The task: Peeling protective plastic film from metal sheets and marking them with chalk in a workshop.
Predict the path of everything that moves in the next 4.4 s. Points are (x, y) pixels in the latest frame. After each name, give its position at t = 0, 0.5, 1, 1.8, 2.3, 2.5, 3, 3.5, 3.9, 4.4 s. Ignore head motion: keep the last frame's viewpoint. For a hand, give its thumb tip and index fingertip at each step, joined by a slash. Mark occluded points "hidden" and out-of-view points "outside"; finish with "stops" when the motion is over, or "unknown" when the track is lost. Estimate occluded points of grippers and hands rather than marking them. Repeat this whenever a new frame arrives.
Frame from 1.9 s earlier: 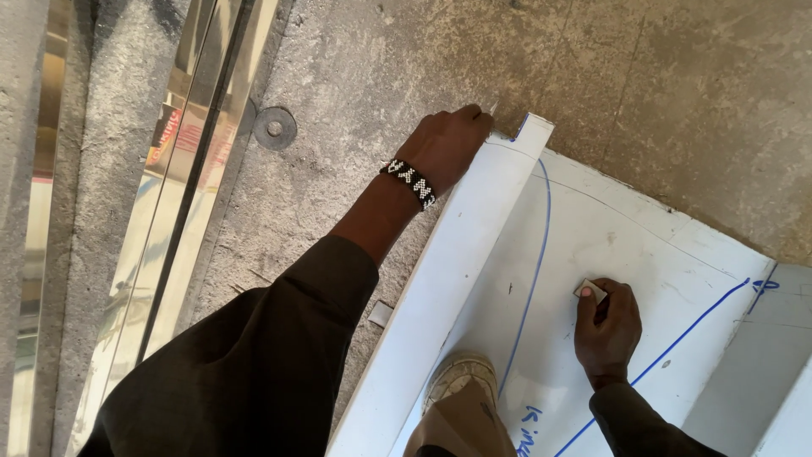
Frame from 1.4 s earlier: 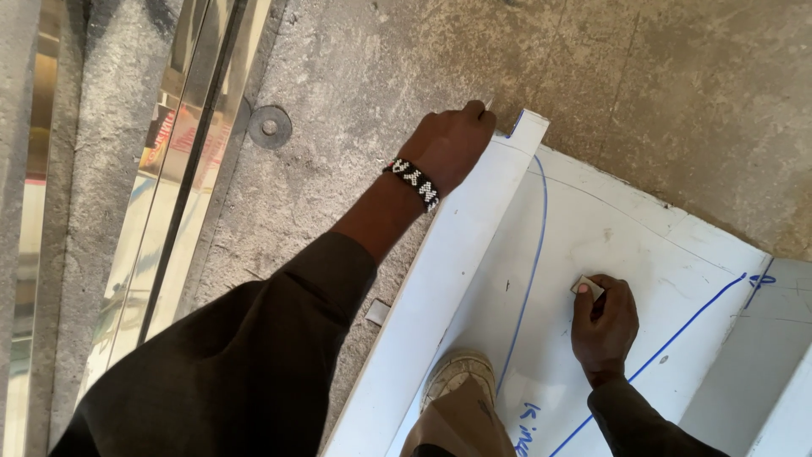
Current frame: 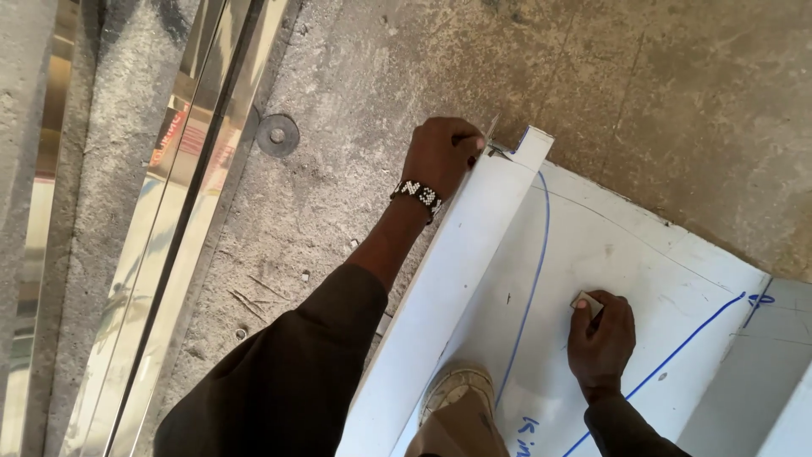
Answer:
left hand: (480, 142)/(483, 151) (463, 144)/(459, 154) (479, 143)/(474, 153) (471, 137)/(477, 146) (473, 143)/(481, 150) (473, 138)/(479, 149) (475, 148)/(488, 132) (427, 81)/(440, 77) (487, 131)/(488, 133) (472, 126)/(467, 135)

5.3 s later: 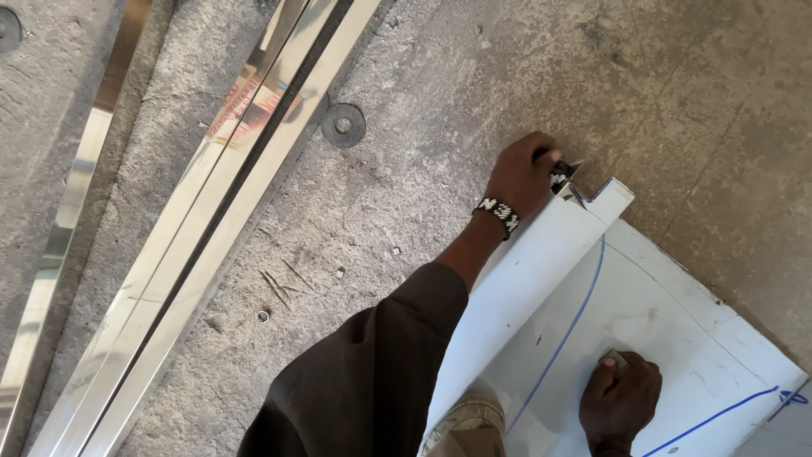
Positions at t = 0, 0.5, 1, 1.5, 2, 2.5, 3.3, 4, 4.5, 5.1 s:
small flat metal blade: (615, 362) (612, 363) (610, 362) (610, 361) (611, 363) (614, 362) (612, 363) (616, 364) (620, 362) (632, 367)
left hand: (554, 154)/(557, 160) (571, 161)/(574, 166) (568, 158)/(568, 171) (570, 156)/(570, 171) (572, 157)/(566, 174) (572, 154)/(568, 166) (567, 143)/(541, 167) (508, 181)/(512, 179) (512, 148)/(518, 146) (566, 197)/(587, 193)
right hand: (609, 363)/(618, 357) (606, 365)/(613, 359) (605, 363)/(613, 358) (603, 363)/(612, 358) (604, 365)/(609, 358) (609, 365)/(620, 357) (608, 364)/(619, 358) (611, 366)/(619, 360) (615, 363)/(628, 357) (643, 365)/(638, 366)

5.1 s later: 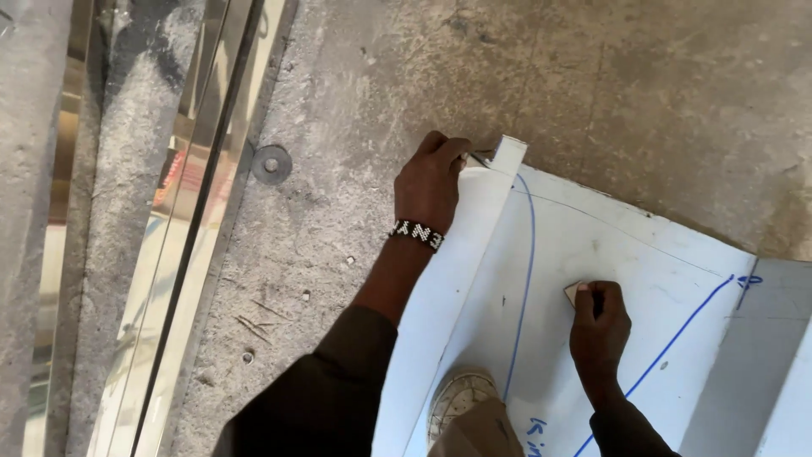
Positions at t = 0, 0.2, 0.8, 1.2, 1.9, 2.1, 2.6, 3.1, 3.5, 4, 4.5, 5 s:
small flat metal blade: (576, 294) (579, 292) (558, 179) (518, 146) hidden hidden hidden hidden hidden hidden hidden hidden
long strip of protective film: hidden hidden (514, 151) (513, 143) (683, 210) outside (671, 366) (649, 453) (645, 442) stops
crumpled wad of protective film: hidden hidden hidden hidden hidden hidden hidden hidden hidden hidden (724, 252) (768, 267)
left hand: (456, 162)/(469, 153) (467, 160)/(477, 157) (468, 117)/(476, 110) (477, 167)/(475, 159) (520, 182)/(538, 178) (591, 243)/(597, 206) (659, 276)/(683, 267) (661, 249)/(665, 244) (663, 227)/(677, 228) (740, 242)/(772, 247) (688, 239)/(695, 236) (751, 217)/(746, 231)
right hand: (584, 289)/(582, 293) (585, 289)/(583, 293) (547, 171)/(553, 164) (519, 145)/(529, 152) (765, 233)/(764, 244) outside (746, 425)/(748, 415) outside outside outside outside outside

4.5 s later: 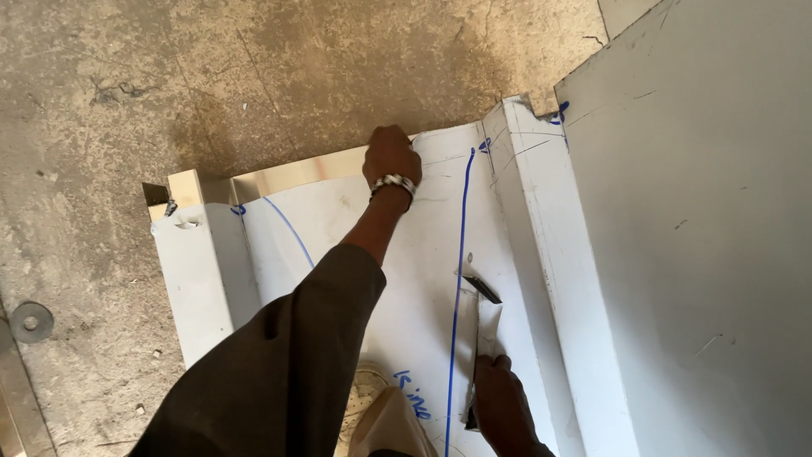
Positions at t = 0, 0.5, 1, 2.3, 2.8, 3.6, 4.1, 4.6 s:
small flat metal blade: hidden hidden hidden hidden hidden (544, 112) (731, 111) outside
crumpled wad of protective film: (438, 143) (458, 138) (524, 159) (570, 84) (552, 127) (443, 207) (444, 219) (449, 190)
left hand: (404, 152)/(410, 145) (417, 107)/(416, 123) (531, 171)/(511, 173) (576, 95)/(566, 95) (542, 136)/(544, 122) (440, 214)/(438, 209) (430, 233)/(440, 214) (450, 192)/(448, 181)
right hand: (487, 387)/(481, 373) (486, 386)/(479, 381) (491, 388)/(481, 392) unknown

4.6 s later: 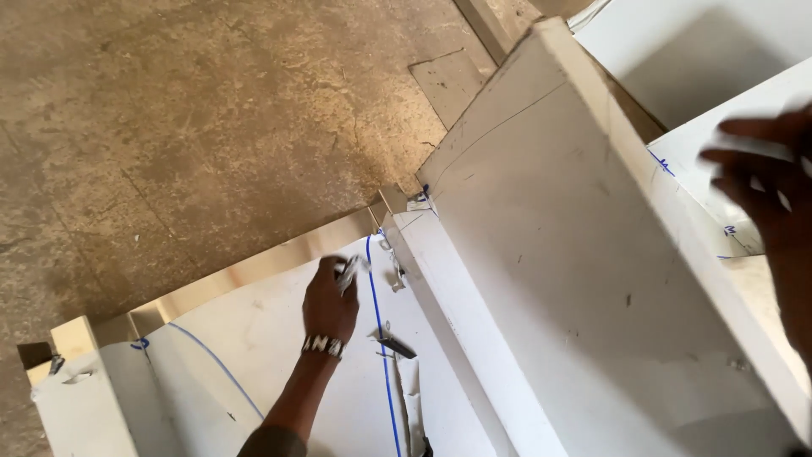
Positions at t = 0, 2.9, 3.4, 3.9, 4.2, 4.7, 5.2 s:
small flat metal blade: (755, 149) hidden hidden (707, 232) stops
crumpled wad of protective film: (350, 272) (419, 186) (406, 163) (424, 158) (482, 151) outside outside
left hand: (352, 273)/(348, 264) (413, 204)/(411, 187) (421, 170)/(409, 165) (407, 146)/(400, 152) (504, 144)/(498, 159) outside outside

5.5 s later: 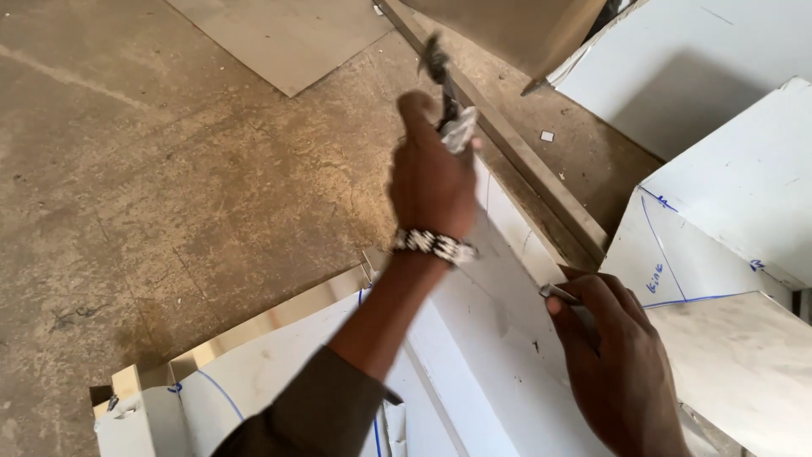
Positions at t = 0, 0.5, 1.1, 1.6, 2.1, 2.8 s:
crumpled wad of protective film: (454, 117) (491, 116) (449, 111) (474, 93) (518, 140) (365, 272)
left hand: (485, 144)/(448, 113) (470, 140)/(472, 114) (466, 121)/(475, 113) (481, 121)/(463, 129) (496, 150)/(499, 153) (354, 308)/(352, 271)

